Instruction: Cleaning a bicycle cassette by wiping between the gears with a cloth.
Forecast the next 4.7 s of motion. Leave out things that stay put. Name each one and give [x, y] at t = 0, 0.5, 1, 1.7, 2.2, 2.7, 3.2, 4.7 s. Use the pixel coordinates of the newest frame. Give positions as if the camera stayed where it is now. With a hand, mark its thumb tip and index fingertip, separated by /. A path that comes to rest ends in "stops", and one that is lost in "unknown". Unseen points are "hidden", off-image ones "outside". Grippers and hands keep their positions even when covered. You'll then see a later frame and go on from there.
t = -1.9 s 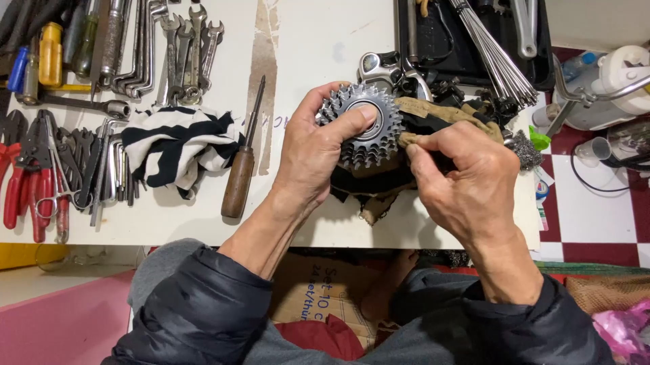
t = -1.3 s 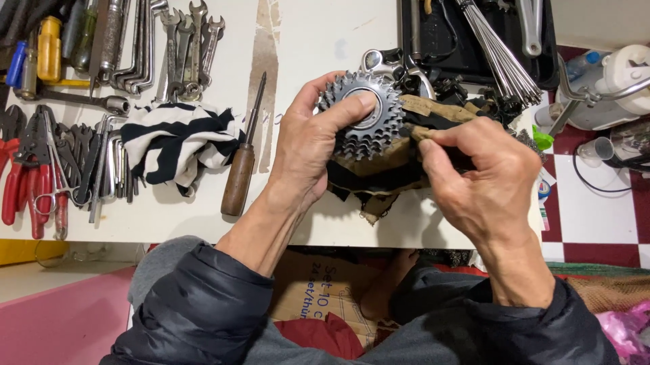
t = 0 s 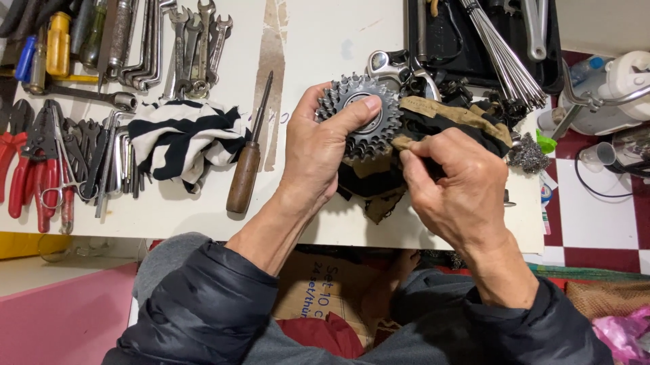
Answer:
left hand: [375, 103]/[347, 86] [381, 108]/[360, 91] [372, 100]/[340, 81] [384, 110]/[355, 88] [384, 111]/[357, 87] [371, 98]/[347, 78] stops
right hand: [409, 148]/[411, 158] [414, 145]/[416, 151] [432, 139]/[433, 141] [423, 137]/[425, 142] [418, 143]/[420, 148] [430, 142]/[427, 137] [420, 142]/[418, 145] [425, 140]/[423, 131]

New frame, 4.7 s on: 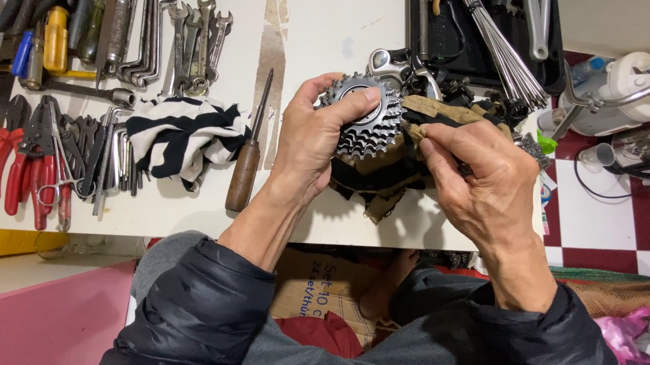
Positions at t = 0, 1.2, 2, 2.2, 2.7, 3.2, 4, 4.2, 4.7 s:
left hand: [376, 95]/[350, 76] [389, 110]/[359, 84] [378, 100]/[348, 79] [381, 99]/[352, 78] [382, 104]/[352, 84] [369, 91]/[336, 76] [364, 89]/[337, 85] [368, 95]/[341, 85] [373, 103]/[341, 89]
right hand: [427, 139]/[425, 130] [420, 143]/[422, 143] [414, 146]/[416, 148] [413, 144]/[413, 144] [411, 146]/[413, 145] [431, 142]/[431, 140] [415, 146]/[415, 145] [411, 146]/[412, 152] [414, 142]/[412, 141]

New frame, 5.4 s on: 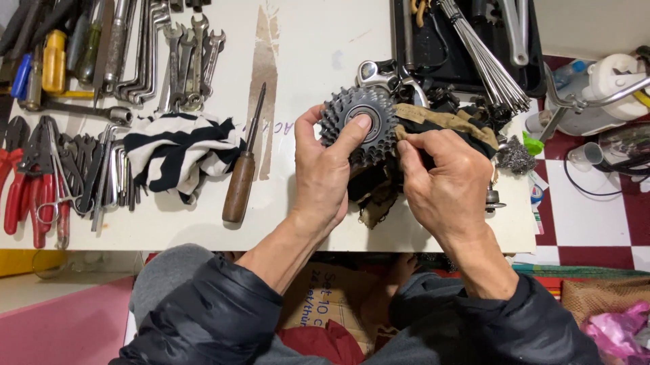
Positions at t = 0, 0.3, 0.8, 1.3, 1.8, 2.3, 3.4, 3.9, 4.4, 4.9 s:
metal bicycle cassette: [360, 125] [360, 126] [359, 125] [338, 119] [331, 115] [335, 115] [342, 123] [359, 127] [362, 131] [354, 127]
tan and black striped cloth: [411, 142] [416, 140] [413, 140] [402, 152] [397, 153] [391, 153] [394, 152] [402, 153] [405, 148] [401, 146]
left hand: [364, 119]/[330, 106] [366, 125]/[336, 117] [369, 121]/[338, 113] [335, 104]/[317, 98] [330, 97]/[311, 93] [342, 103]/[315, 91] [355, 110]/[325, 97] [347, 111]/[351, 106] [350, 112]/[352, 116] [343, 104]/[353, 110]
right hand: [407, 139]/[404, 139] [405, 135]/[404, 134] [407, 140]/[405, 133] [417, 127]/[416, 119] [407, 133]/[399, 130] [397, 145]/[393, 143] [401, 140]/[398, 142] [405, 136]/[400, 134] [407, 148]/[398, 137] [401, 151]/[396, 143]

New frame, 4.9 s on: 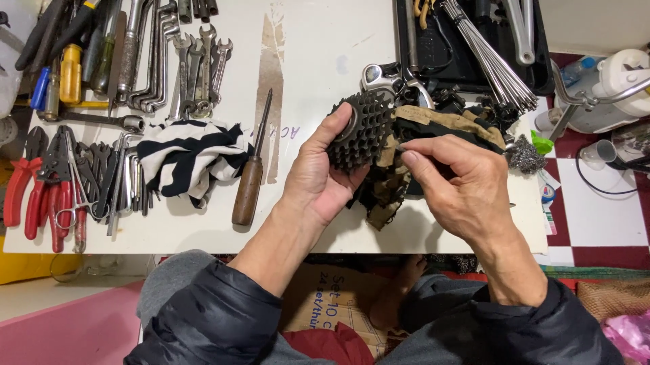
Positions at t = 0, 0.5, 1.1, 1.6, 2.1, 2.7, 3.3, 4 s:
metal bicycle cassette: [360, 131] [340, 123] [349, 120] [363, 127] [357, 124] [359, 130] [354, 125] [358, 129]
left hand: [348, 108]/[358, 114] [329, 102]/[328, 106] [334, 100]/[343, 104] [349, 107]/[358, 114] [342, 105]/[346, 110] [349, 108]/[348, 115] [342, 105]/[343, 111] [349, 109]/[346, 114]
right hand: [406, 153]/[401, 146] [411, 145]/[406, 147] [413, 145]/[407, 158] [428, 146]/[426, 131] [423, 170]/[410, 160] [416, 154]/[418, 111] [415, 166]/[403, 126] [423, 148]/[423, 120]

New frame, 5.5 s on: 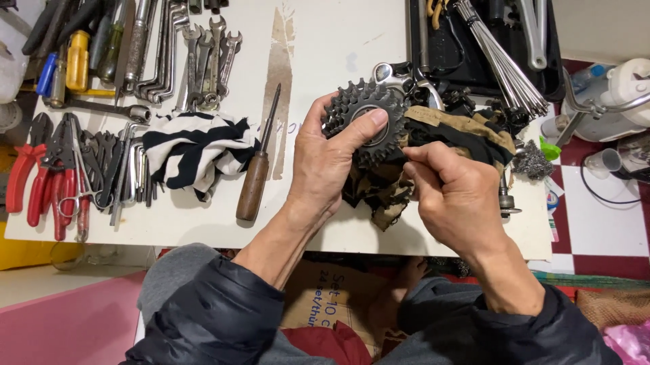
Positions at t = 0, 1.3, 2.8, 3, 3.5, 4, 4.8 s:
metal bicycle cassette: [367, 122] [361, 125] [369, 134] [370, 136] [367, 137] [372, 138] [379, 146]
tan and black striped cloth: [416, 148] [413, 149] [428, 151] [426, 156] [427, 152] [429, 157] [431, 158]
left hand: [379, 114]/[355, 97] [375, 113]/[351, 99] [377, 124]/[355, 110] [380, 126]/[356, 113] [377, 129]/[355, 113] [381, 129]/[361, 113] [393, 141]/[371, 116]
right hand: [410, 164]/[404, 158] [411, 162]/[406, 148] [421, 159]/[411, 150] [441, 143]/[434, 134] [427, 155]/[412, 150] [443, 160]/[430, 155] [439, 155]/[427, 149]

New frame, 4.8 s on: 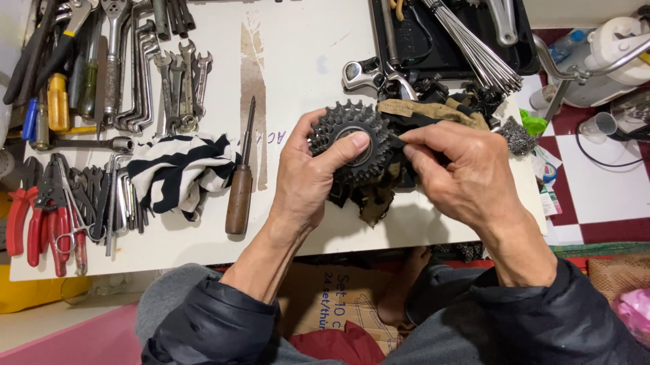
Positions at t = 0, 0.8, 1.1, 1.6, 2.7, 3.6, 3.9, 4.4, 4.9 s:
metal bicycle cassette: [349, 143] [354, 154] [355, 158] [360, 169] [352, 156] [356, 166] [356, 163] [353, 156] [336, 143]
left hand: [361, 137]/[339, 115] [367, 151]/[355, 131] [372, 155]/[359, 132] [377, 169]/[364, 147] [365, 157]/[351, 125] [373, 168]/[360, 141] [373, 166]/[359, 136] [367, 155]/[359, 131] [348, 137]/[335, 108]
right hand: [410, 144]/[397, 140] [418, 145]/[405, 143] [417, 140]/[406, 135] [421, 152]/[406, 142] [413, 144]/[407, 139] [411, 148]/[404, 145] [408, 148]/[402, 145] [408, 140]/[401, 134] [407, 146]/[400, 139]

